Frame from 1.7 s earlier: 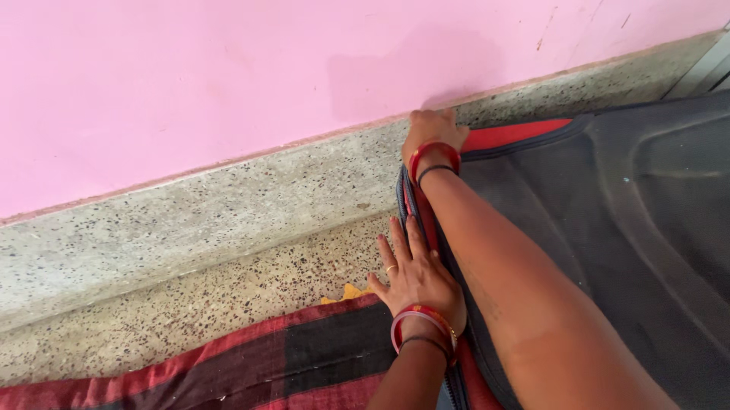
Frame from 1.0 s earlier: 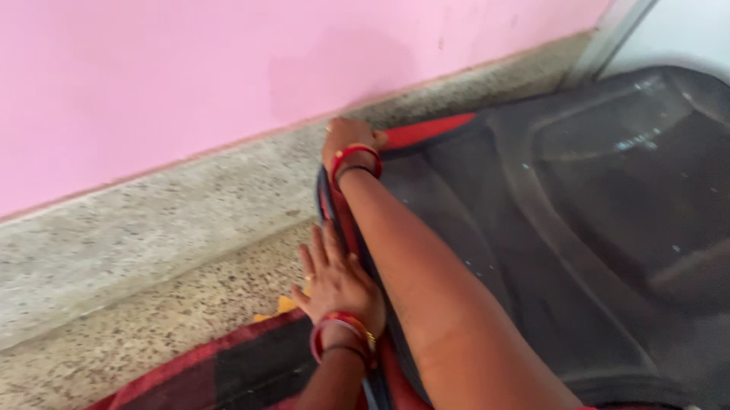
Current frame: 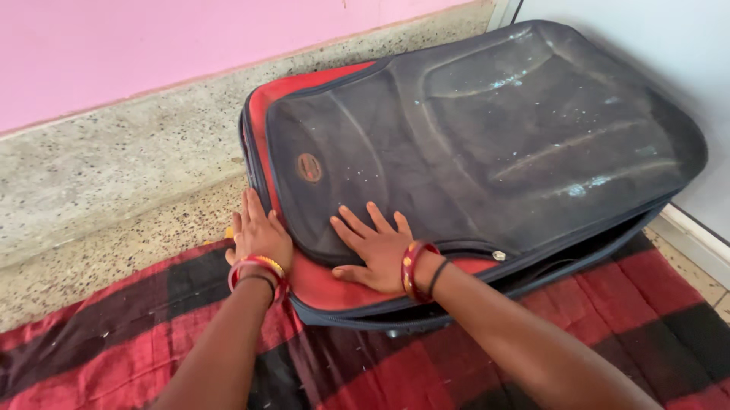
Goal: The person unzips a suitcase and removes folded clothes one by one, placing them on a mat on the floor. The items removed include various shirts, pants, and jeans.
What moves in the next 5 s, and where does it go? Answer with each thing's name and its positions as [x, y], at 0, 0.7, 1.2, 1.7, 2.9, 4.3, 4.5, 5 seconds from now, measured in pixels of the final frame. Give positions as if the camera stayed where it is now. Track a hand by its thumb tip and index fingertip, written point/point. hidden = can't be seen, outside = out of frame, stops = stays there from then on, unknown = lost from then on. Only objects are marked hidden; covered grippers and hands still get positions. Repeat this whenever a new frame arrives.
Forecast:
black and red suitcase lid: [462, 165] [460, 144] [471, 107] [500, 54] outside outside outside outside
left hand: [273, 213]/[250, 187] [320, 267]/[283, 230] [437, 302]/[454, 234] [396, 168]/[446, 95] outside outside outside outside
right hand: [336, 269]/[337, 218] [466, 291]/[428, 241] [502, 225]/[515, 202] [506, 227]/[509, 200] outside outside outside outside

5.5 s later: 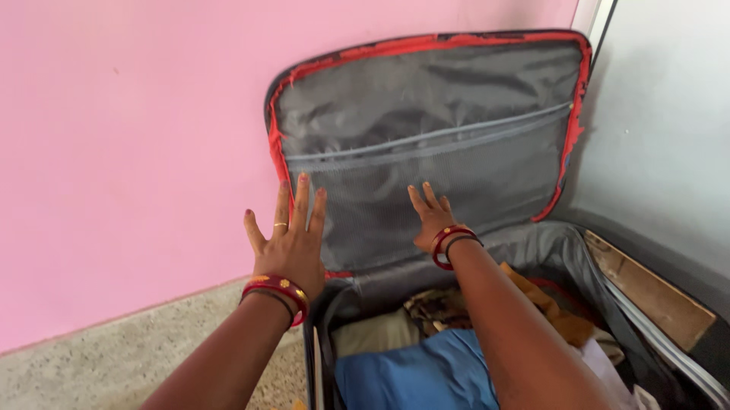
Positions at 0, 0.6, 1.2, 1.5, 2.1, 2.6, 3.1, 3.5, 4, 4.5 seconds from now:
blue shorts with grey waistband: [413, 376] [413, 376] [408, 398] [411, 397] [413, 375] [403, 337] [258, 356] outside outside outside
left hand: [307, 258]/[319, 191] [354, 348]/[369, 285] outside/[329, 400] outside [364, 378]/[337, 365] [333, 342]/[316, 320] outside/[87, 394] outside outside outside
right hand: [427, 240]/[409, 186] [439, 366]/[423, 298] outside/[504, 379] outside/[484, 390] outside/[468, 367] [467, 409]/[465, 322] outside/[279, 326] outside/[120, 382] outside outside

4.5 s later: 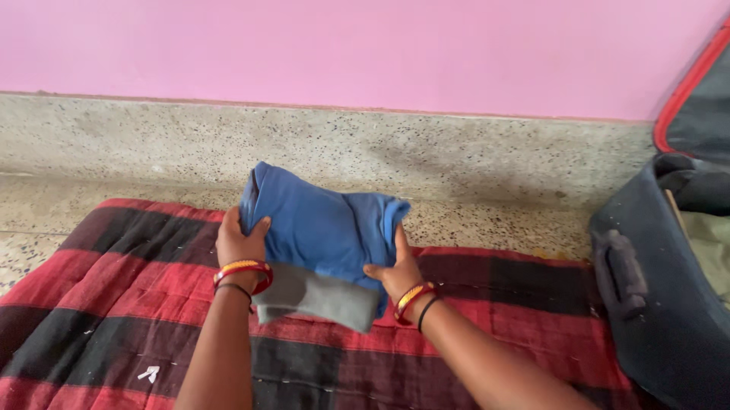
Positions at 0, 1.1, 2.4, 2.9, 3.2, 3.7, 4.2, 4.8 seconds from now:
blue shorts with grey waistband: [322, 245] [354, 357] stops
left hand: [268, 225]/[246, 214] [437, 262]/[422, 211] outside outside outside outside outside outside
right hand: [365, 269]/[396, 220] [492, 291]/[477, 236] outside outside outside outside outside outside

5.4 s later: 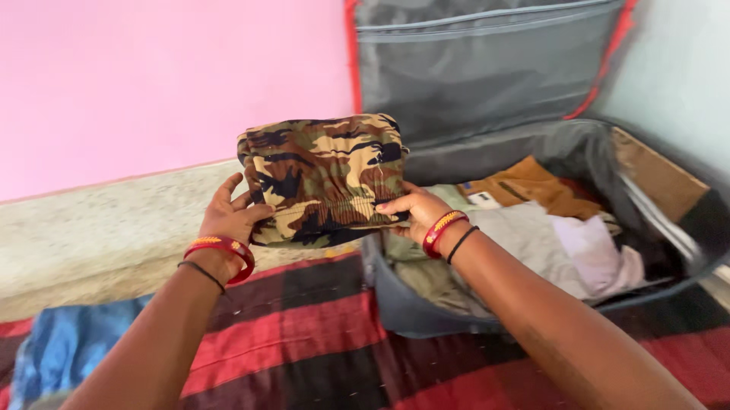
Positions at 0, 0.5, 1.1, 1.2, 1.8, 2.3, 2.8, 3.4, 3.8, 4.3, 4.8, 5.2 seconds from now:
camouflage shorts: [323, 179] [201, 254] [100, 320] [103, 324] [111, 344] stops
light grey shorts: [519, 245] [519, 245] [519, 245] [519, 245] [519, 245] [519, 245] [519, 245] [519, 245] [519, 245] [513, 256] [519, 246] [471, 205]
left hand: [269, 207]/[241, 175] [131, 289]/[109, 256] [27, 364]/outside [38, 371]/outside [127, 328]/[84, 306] [243, 237]/[212, 207] [396, 233]/[378, 193] [486, 279]/[458, 248] [477, 279]/[445, 263] [495, 276]/[462, 272] [478, 251]/[447, 233] [416, 211]/[400, 191]
right hand: [382, 208]/[380, 185] [251, 280]/[254, 261] [142, 348]/[151, 330] [140, 358]/[148, 341] [215, 326]/[224, 279] [315, 244]/[321, 190] [505, 228]/[520, 185] [576, 266]/[587, 246] [556, 277]/[574, 260] [546, 283]/[571, 257] [556, 264]/[546, 249] [508, 228]/[497, 203]

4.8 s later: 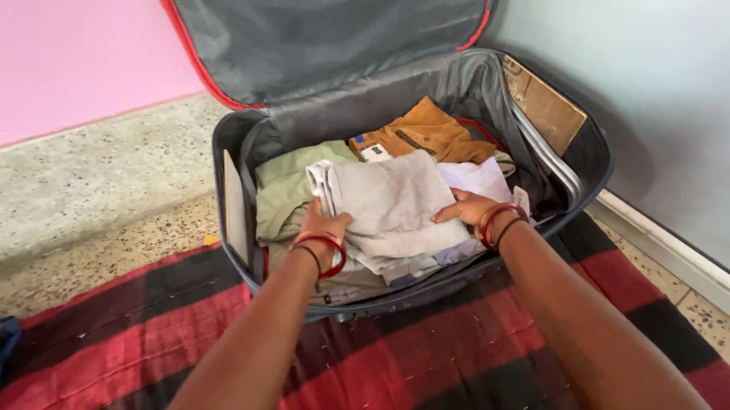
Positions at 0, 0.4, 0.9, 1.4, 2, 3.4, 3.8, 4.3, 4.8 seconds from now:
light grey shorts: [386, 208] [304, 172] [36, 243] outside outside outside stops
light green shirt: [287, 184] [287, 184] [287, 184] [287, 184] [287, 184] [287, 184] [287, 184] [287, 184] [313, 193]
left hand: [350, 217]/[319, 198] [247, 186]/[230, 161] outside outside outside outside [163, 229]/[133, 182] [320, 235]/[303, 198] [275, 220]/[255, 204]
right hand: [433, 218]/[429, 200] [365, 192]/[356, 161] [133, 246]/[131, 197] outside outside [125, 219]/[106, 145] [302, 171]/[311, 106] [387, 210]/[409, 163] [365, 204]/[373, 185]

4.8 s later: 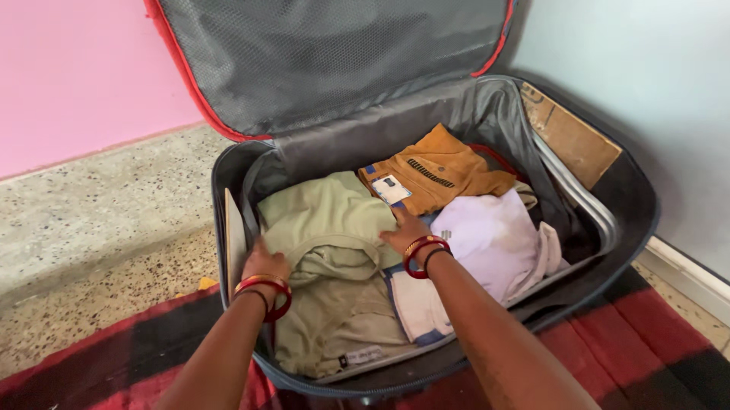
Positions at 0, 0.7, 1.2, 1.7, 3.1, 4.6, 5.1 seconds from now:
light green shirt: [325, 224] [321, 226] [322, 218] [254, 204] [124, 380] [104, 367] [104, 367]
left hand: [282, 252]/[261, 233] [288, 252]/[270, 233] [281, 231]/[292, 245] [164, 217]/[184, 204] outside [385, 296]/[367, 259] [420, 288]/[395, 285]
right hand: [380, 234]/[388, 213] [366, 217]/[370, 209] [345, 195]/[341, 192] [312, 160]/[301, 160] [185, 389]/[190, 352] [435, 257]/[439, 234] [441, 241]/[441, 232]

